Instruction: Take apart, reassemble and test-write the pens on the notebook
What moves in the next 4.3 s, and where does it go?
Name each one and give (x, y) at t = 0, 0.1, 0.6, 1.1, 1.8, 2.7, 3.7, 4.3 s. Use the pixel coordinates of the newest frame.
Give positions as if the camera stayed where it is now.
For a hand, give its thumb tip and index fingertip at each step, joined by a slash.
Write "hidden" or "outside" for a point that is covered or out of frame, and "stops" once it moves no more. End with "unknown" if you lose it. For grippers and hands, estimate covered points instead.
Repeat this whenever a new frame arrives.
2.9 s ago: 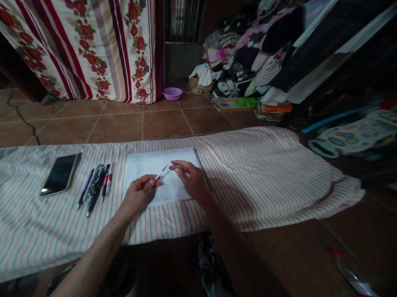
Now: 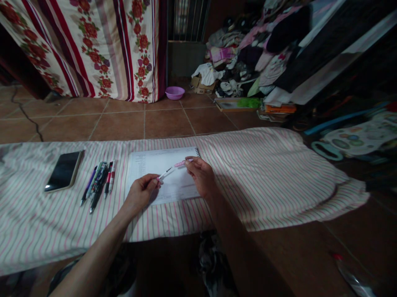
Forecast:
pink pen barrel: (182, 163) (182, 163) (182, 164) (181, 165) (177, 167) (176, 168) (170, 174) (170, 171)
right hand: (186, 162)/(186, 159) (186, 162)/(187, 160) (185, 163)/(183, 159) (183, 164)/(181, 160) (179, 167)/(177, 163) (177, 169)/(176, 164) (171, 172)/(173, 174) (170, 173)/(169, 167)

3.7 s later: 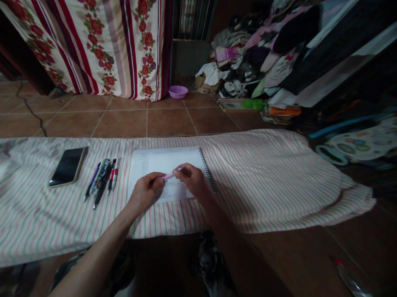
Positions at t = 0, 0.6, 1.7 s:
right hand: (174, 171)/(176, 173) (174, 172)/(172, 166) (172, 172)/(171, 167)

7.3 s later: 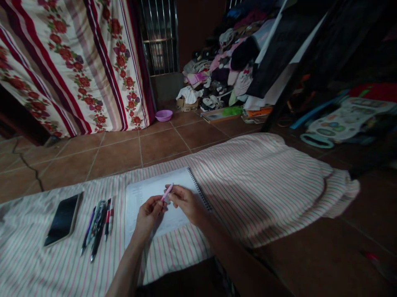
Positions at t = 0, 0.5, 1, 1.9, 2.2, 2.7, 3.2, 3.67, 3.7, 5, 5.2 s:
pink pen body with ink refill: (163, 200) (161, 202) (157, 202) outside hidden hidden outside outside outside outside outside
pink pen barrel: (169, 191) (168, 192) (164, 192) outside outside hidden hidden hidden hidden hidden hidden
left hand: (166, 201)/(166, 199) (165, 202)/(164, 201) (160, 204)/(161, 202) outside unknown
right hand: (168, 195)/(165, 188) (168, 194)/(166, 192) (163, 199)/(165, 187) outside unknown

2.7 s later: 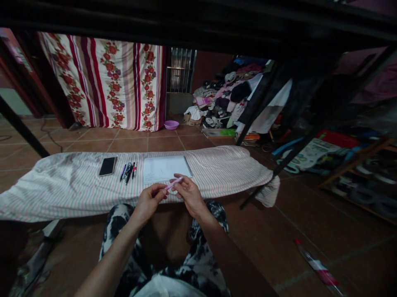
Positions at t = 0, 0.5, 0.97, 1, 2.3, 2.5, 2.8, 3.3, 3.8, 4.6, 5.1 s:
pink pen body with ink refill: (166, 188) (164, 191) (164, 192) (164, 192) (163, 193) (159, 195) (157, 193) (155, 185) (154, 188) (151, 192) (151, 193)
left hand: (168, 190)/(168, 189) (166, 194)/(166, 192) (166, 194)/(166, 192) (166, 194)/(166, 193) (165, 194)/(167, 194) (164, 194)/(166, 192) (164, 192)/(162, 191) (156, 187)/(156, 181) (162, 188)/(160, 183) (162, 190)/(158, 187) (162, 190)/(158, 187)
right hand: (174, 184)/(174, 177) (173, 187)/(172, 185) (172, 188)/(170, 183) (172, 188)/(171, 184) (169, 187)/(168, 185) (169, 188)/(168, 186) (169, 186)/(169, 185) (175, 178)/(176, 177) (171, 183)/(172, 182) (172, 183)/(172, 183) (172, 183)/(172, 185)

